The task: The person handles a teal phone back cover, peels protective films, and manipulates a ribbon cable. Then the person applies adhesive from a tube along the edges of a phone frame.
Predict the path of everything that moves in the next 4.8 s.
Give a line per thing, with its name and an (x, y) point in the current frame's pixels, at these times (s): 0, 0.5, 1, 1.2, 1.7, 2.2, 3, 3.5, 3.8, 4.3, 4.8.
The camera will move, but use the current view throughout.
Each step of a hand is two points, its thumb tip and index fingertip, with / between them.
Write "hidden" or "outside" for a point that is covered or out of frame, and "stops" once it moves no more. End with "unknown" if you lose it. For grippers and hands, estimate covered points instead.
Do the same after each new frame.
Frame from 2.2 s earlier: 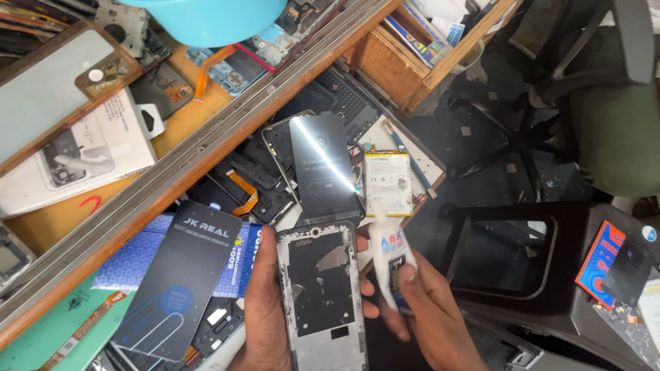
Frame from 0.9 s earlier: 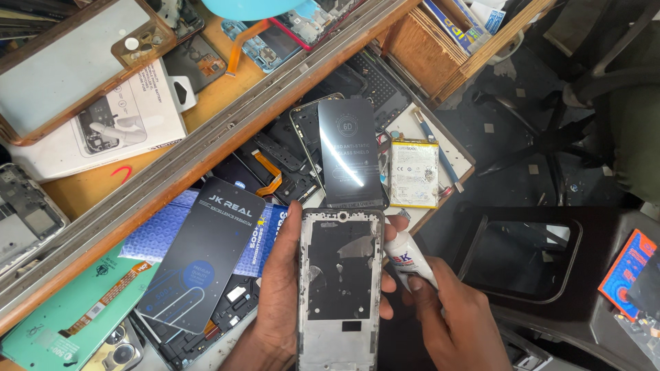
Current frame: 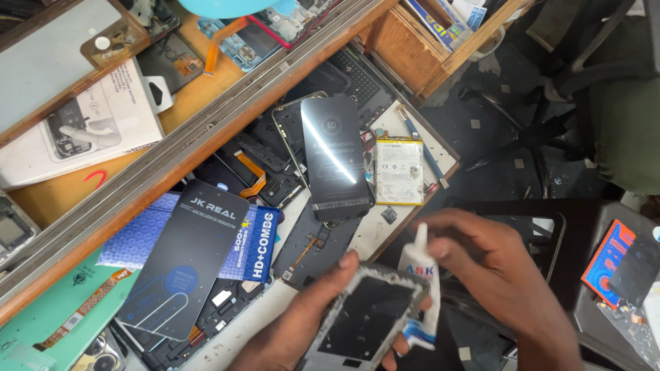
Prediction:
bare phone frame: (363, 325) (364, 329) (368, 342) (369, 340) (365, 341) (359, 334) (370, 345) (354, 308) (354, 303) (348, 299) (355, 304)
white adhesive tube: (422, 291) (424, 304) (426, 318) (426, 318) (427, 317) (425, 311) (437, 328) (411, 261) (415, 247) (416, 270) (422, 268)
small white tube cap: (422, 234) (430, 252) (437, 268) (441, 262) (450, 247) (452, 223) (372, 218) hidden hidden hidden hidden
left hand: (346, 245)/(404, 263) (366, 268)/(395, 268) (380, 276)/(402, 267) (380, 276)/(399, 273) (376, 268)/(393, 273) (356, 268)/(363, 277) (360, 276)/(364, 283) (316, 228)/(396, 247) (307, 220)/(395, 236) (296, 215)/(391, 223) (310, 219)/(403, 242)
right hand: (442, 241)/(426, 239) (432, 250)/(427, 263) (441, 268)/(428, 263) (434, 267)/(427, 267) (456, 248)/(445, 244) (464, 217)/(455, 203) (384, 228)/(380, 217) (441, 251)/(407, 232) (427, 261)/(423, 212) (426, 285)/(419, 262) (420, 276)/(401, 261)

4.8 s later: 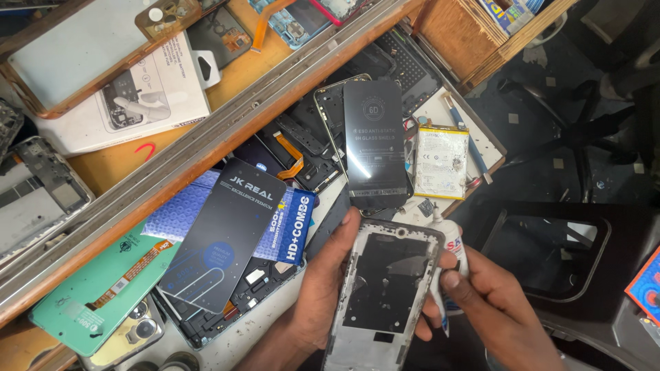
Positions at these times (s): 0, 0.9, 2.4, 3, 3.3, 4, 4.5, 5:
bare phone frame: (383, 297) (364, 272) (373, 273) (377, 272) (383, 272) (390, 275) stops
white adhesive tube: (452, 266) (503, 322) (571, 299) (492, 290) (498, 285) (496, 277) (491, 283) (488, 287)
left hand: (342, 207)/(437, 238) (289, 195)/(399, 200) (306, 202)/(409, 203) (306, 211)/(400, 191) (316, 210)/(406, 194) (326, 220)/(420, 208) (324, 224)/(419, 208) (319, 225)/(417, 209)
right hand: (450, 273)/(429, 257) (551, 358)/(529, 344) (609, 273)/(532, 259) (486, 278)/(433, 242) (484, 267)/(452, 254) (479, 270)/(455, 247) (473, 272)/(451, 248) (479, 272)/(449, 247)

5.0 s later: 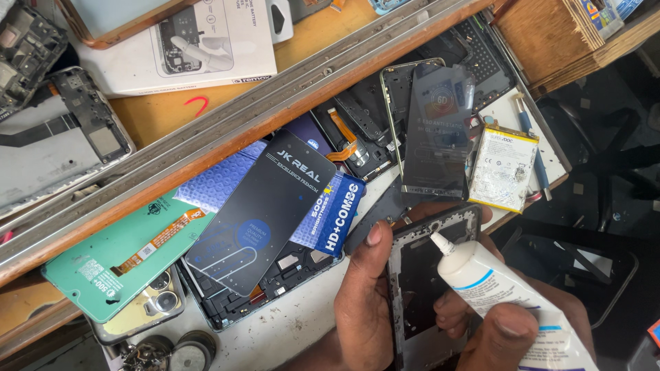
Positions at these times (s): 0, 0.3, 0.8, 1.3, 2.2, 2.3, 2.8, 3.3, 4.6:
left hand: (368, 221)/(474, 219) (370, 223)/(472, 220) (368, 222)/(475, 220) (369, 222)/(474, 222) (369, 222)/(474, 256) (369, 223)/(475, 255) (372, 221)/(477, 218) stops
right hand: (510, 292)/(473, 259) (495, 294)/(462, 263) (483, 286)/(454, 259) (479, 282)/(451, 258) (477, 282)/(451, 259) (476, 282)/(451, 259) (476, 283)/(452, 260) (472, 282)/(449, 261) (470, 285)/(449, 266)

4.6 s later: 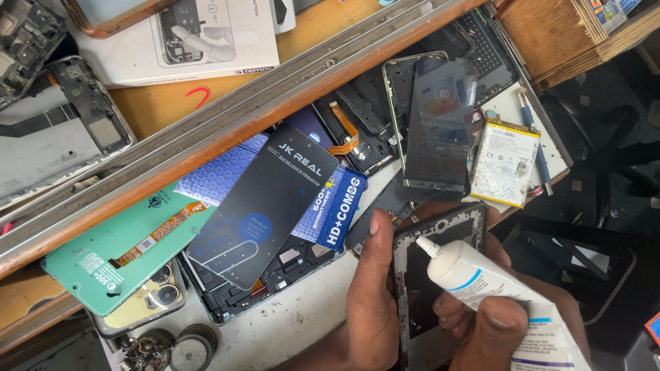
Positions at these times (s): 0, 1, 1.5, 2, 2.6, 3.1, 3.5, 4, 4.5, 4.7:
right hand: (471, 280)/(449, 261) (469, 289)/(446, 271) (471, 295)/(446, 278) (473, 296)/(447, 280) (486, 300)/(459, 283) (484, 298)/(457, 279) (482, 297)/(460, 276) (478, 305)/(455, 278) unknown

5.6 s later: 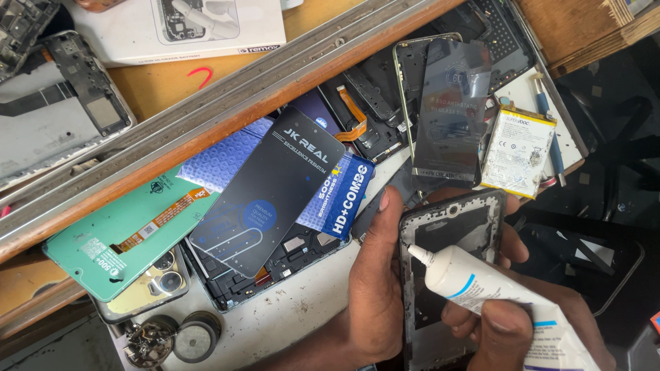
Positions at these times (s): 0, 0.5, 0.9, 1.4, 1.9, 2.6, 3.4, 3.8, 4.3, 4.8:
bare phone frame: (449, 283) (454, 285) (454, 287) (453, 285) (451, 284) (448, 280) (446, 277) (444, 274) (442, 272) (439, 271)
left hand: (376, 190)/(500, 212) (381, 191)/(500, 219) (382, 189)/(509, 210) (383, 188)/(508, 210) (379, 185)/(499, 216) (376, 186)/(503, 213) (374, 183)/(499, 199) (373, 178)/(497, 192) (368, 173)/(495, 195) (364, 171)/(492, 194)

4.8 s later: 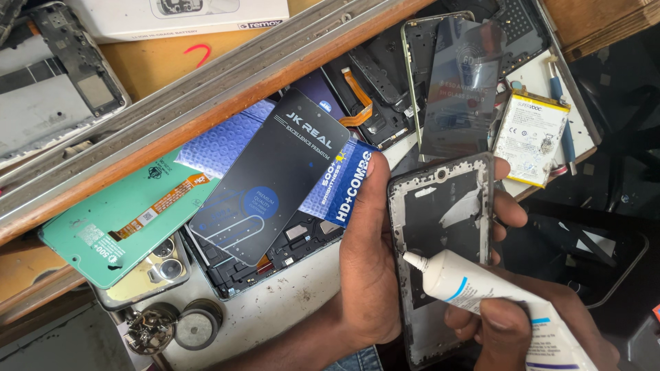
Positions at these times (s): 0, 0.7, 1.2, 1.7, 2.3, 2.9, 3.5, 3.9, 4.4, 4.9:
bare phone frame: (442, 261) (436, 256) (434, 254) (429, 252) (429, 255) (427, 253) stops
white adhesive tube: (502, 302) (498, 307) (497, 310) (495, 314) (484, 316) (485, 321) (488, 325) (489, 328) (491, 331) (496, 334)
left hand: (368, 159)/(499, 183) (362, 156)/(483, 180) (357, 147)/(482, 174) (351, 148)/(480, 170) (350, 148)/(479, 161) (347, 144)/(478, 155) (346, 142)/(474, 153) (342, 140)/(472, 151) (340, 140)/(470, 157) (341, 138)/(472, 156)
right hand: (492, 298)/(463, 291) (491, 301)/(467, 296) (490, 308)/(478, 289) (493, 321)/(470, 298) (484, 323)/(470, 292) (487, 330)/(471, 299) (490, 337)/(474, 305) (492, 336)/(477, 309) (504, 313)/(478, 318) (497, 350)/(482, 312)

